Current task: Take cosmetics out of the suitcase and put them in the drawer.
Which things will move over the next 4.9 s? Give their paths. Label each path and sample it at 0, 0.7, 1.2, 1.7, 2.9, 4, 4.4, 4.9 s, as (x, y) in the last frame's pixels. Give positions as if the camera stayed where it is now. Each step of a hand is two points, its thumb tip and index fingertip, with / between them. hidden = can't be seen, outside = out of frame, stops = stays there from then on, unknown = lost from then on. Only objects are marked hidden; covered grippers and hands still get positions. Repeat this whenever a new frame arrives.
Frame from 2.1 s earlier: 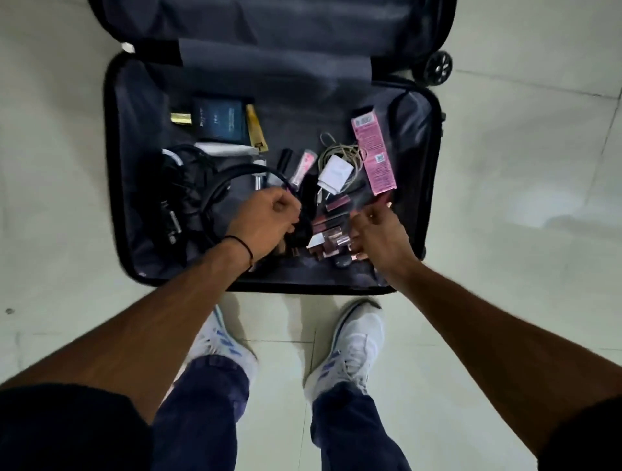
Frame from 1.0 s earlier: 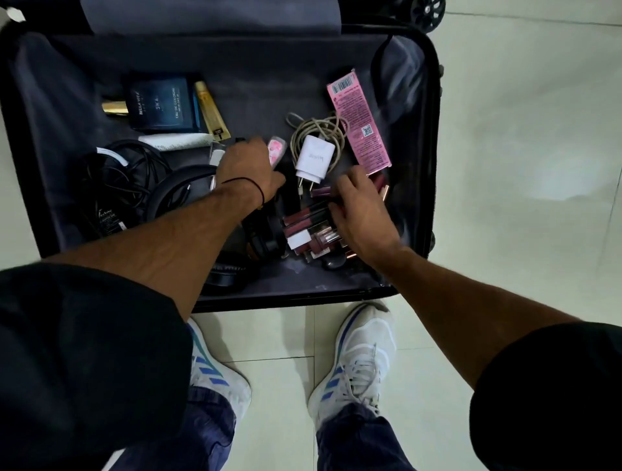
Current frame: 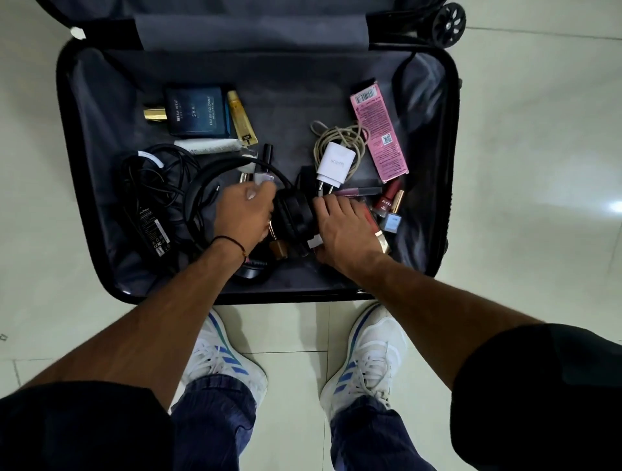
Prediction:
pale tube with bright pink cap: (253, 194) (246, 244) (252, 230) (262, 282) (314, 248) (285, 347) hidden hidden
brown bottle with rose-gold cap: (277, 244) (277, 244) (272, 240) (270, 257) (321, 258) (311, 314) hidden hidden
rectangular rose-gold and white lipstick: (316, 241) (316, 241) (316, 241) (316, 241) (335, 250) (330, 267) hidden hidden
left hand: (272, 179)/(269, 204) (269, 233)/(263, 232) (270, 208)/(260, 221) (272, 233)/(266, 231) (335, 252)/(327, 254) (331, 277)/(331, 224) unknown
right hand: (319, 250)/(317, 206) (321, 242)/(325, 206) (355, 206)/(357, 202) (328, 215)/(331, 202) (381, 240)/(387, 240) (433, 206)/(429, 219) unknown

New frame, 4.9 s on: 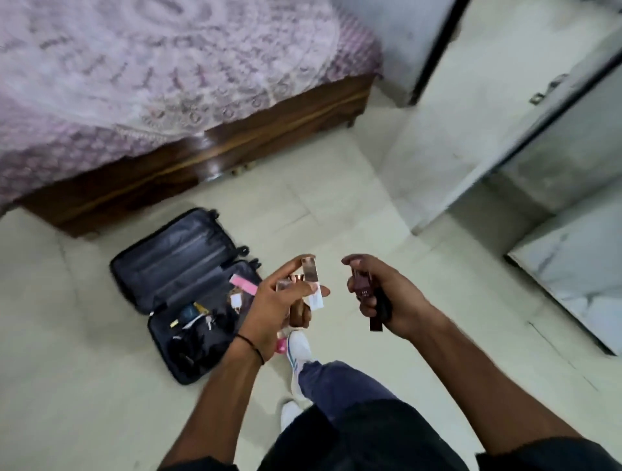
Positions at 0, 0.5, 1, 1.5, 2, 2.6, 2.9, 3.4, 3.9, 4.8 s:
pale tube with bright pink cap: (282, 325) (554, 362) outside outside outside hidden hidden hidden hidden hidden
brown bottle with rose-gold cap: (298, 309) (582, 359) outside outside outside outside outside outside outside outside
rectangular rose-gold and white lipstick: (312, 283) outside outside outside outside outside outside outside stops
maroon rectangular lipstick: (361, 279) outside outside outside outside outside outside outside outside outside
dark red lip glosses with black caps: (378, 306) outside outside outside outside outside outside outside outside outside
left hand: (315, 286)/(318, 259) (621, 354)/outside outside outside outside outside outside outside outside outside
right hand: (353, 267)/(344, 264) outside outside outside outside outside outside outside outside outside

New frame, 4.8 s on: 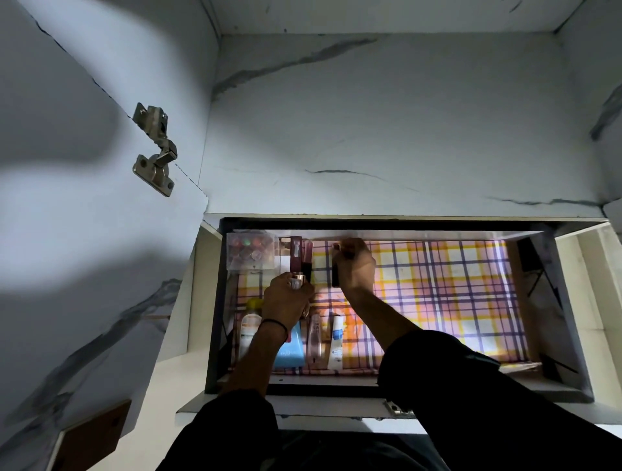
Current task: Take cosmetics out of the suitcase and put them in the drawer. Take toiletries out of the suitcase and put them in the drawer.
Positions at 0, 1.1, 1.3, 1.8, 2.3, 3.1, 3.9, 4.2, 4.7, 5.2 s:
pale tube with bright pink cap: hidden hidden hidden (324, 297) (335, 284) (347, 264) (346, 341) (343, 341) (345, 359) hidden
brown bottle with rose-gold cap: (296, 283) (343, 280) (351, 277) (336, 274) (408, 262) (412, 260) stops
dark red lip glosses with black caps: (337, 267) (351, 261) (362, 261) stops
left hand: (313, 286)/(308, 294) (361, 282)/(354, 267) (362, 280)/(358, 262) (332, 265)/(344, 262) (335, 258)/(338, 261) (338, 265)/(346, 268) (312, 315)/(316, 314) (309, 319)/(317, 311) (297, 337)/(303, 325) outside
right hand: (339, 254)/(342, 248) (359, 259)/(359, 260) (372, 258)/(371, 258) (338, 278)/(336, 272) (408, 259)/(403, 264) (355, 254)/(351, 260) (352, 328)/(351, 317) (345, 331)/(347, 321) (353, 312)/(350, 316) outside

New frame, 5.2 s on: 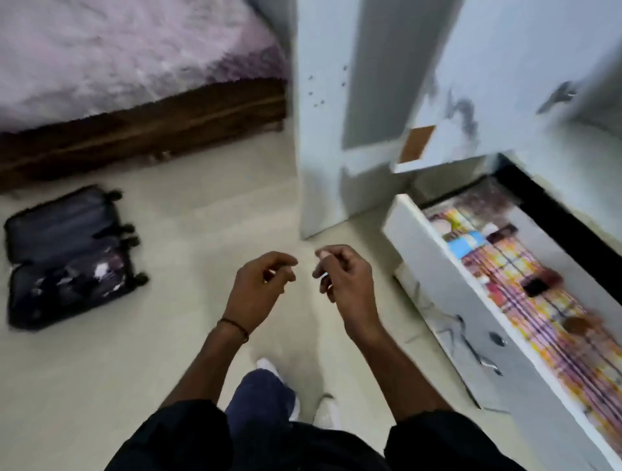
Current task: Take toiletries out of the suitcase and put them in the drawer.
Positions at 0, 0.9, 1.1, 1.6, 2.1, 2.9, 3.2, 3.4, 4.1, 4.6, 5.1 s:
blue perfume bottle with gold cap: hidden (40, 284) (40, 284) (40, 284) (40, 284) (40, 284) (40, 284) (46, 284) (46, 281) (67, 276) (76, 281)
gold cosmetic tube: hidden hidden (49, 279) (49, 279) (49, 279) (51, 278) (59, 268) (63, 266) (66, 261) (92, 253) (92, 259)
left hand: (283, 271)/(296, 266) outside outside outside (48, 293)/(54, 290) (53, 301)/(52, 300) (33, 285)/(29, 286) (42, 278)/(23, 293) (47, 274)/(38, 276) (66, 268)/(62, 264) (77, 272)/(77, 270)
right hand: (323, 255)/(317, 259) outside outside outside (75, 279)/(71, 282) (53, 280)/(60, 274) (60, 270)/(67, 268) (64, 270)/(72, 269) (70, 264)/(75, 265) (101, 257)/(103, 260) (101, 266)/(109, 259)

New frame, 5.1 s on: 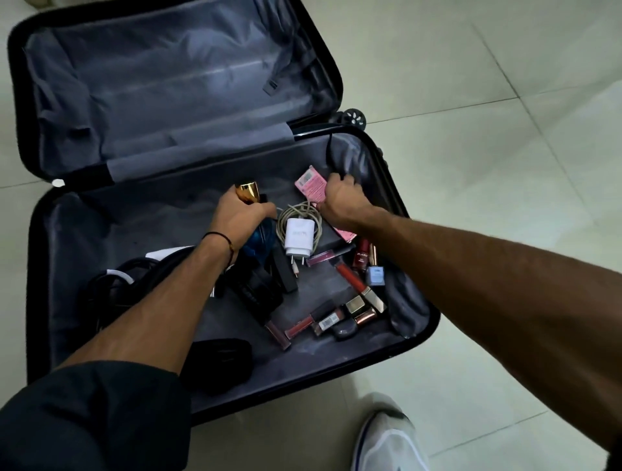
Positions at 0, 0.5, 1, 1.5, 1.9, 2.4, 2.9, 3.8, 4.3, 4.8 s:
blue perfume bottle with gold cap: (259, 233) (253, 238) (255, 229) (241, 230) (296, 246) (340, 265) (339, 282) (258, 231) hidden hidden
long pink box: (324, 199) (341, 191) (352, 200) (358, 218) (386, 189) (406, 177) (404, 180) (323, 155) hidden hidden
gold cosmetic tube: (361, 179) (367, 201) (372, 226) (370, 248) (392, 212) (413, 209) (414, 210) (333, 182) hidden hidden
mauve lip gloss with black cap: (329, 254) (329, 254) (329, 254) (329, 254) (329, 254) (337, 253) (343, 251) (275, 190) hidden hidden
left hand: (280, 211)/(266, 201) (271, 228)/(268, 216) (257, 200)/(260, 206) (252, 197)/(262, 201) (335, 235)/(326, 242) (363, 288)/(350, 258) (344, 305)/(336, 269) (256, 195)/(278, 193) unknown
right hand: (321, 204)/(335, 185) (331, 194)/(328, 183) (338, 208)/(337, 200) (344, 232)/(345, 229) (366, 192)/(363, 191) (388, 182)/(386, 176) (387, 185)/(384, 176) (307, 165)/(303, 158) unknown

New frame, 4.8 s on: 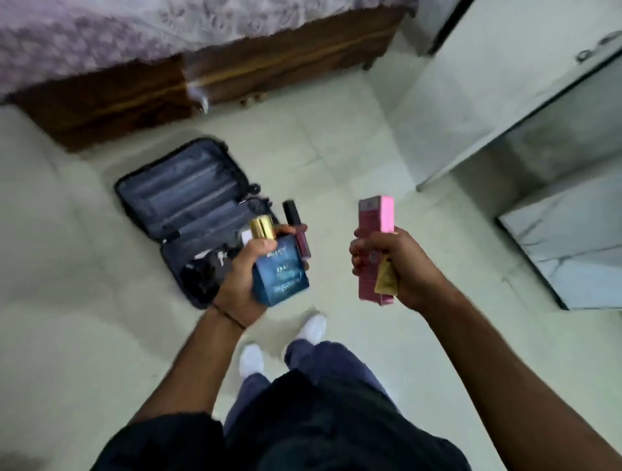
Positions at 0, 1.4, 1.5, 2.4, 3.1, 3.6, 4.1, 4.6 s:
blue perfume bottle with gold cap: (279, 270) outside outside outside outside outside outside outside
long pink box: (376, 250) outside outside outside outside outside outside outside
gold cosmetic tube: (386, 276) outside outside outside outside outside outside outside
mauve lip gloss with black cap: (296, 228) outside outside outside outside outside stops
left hand: (281, 244)/(296, 233) outside outside outside outside outside outside outside
right hand: (359, 248)/(357, 234) outside outside outside outside outside outside outside

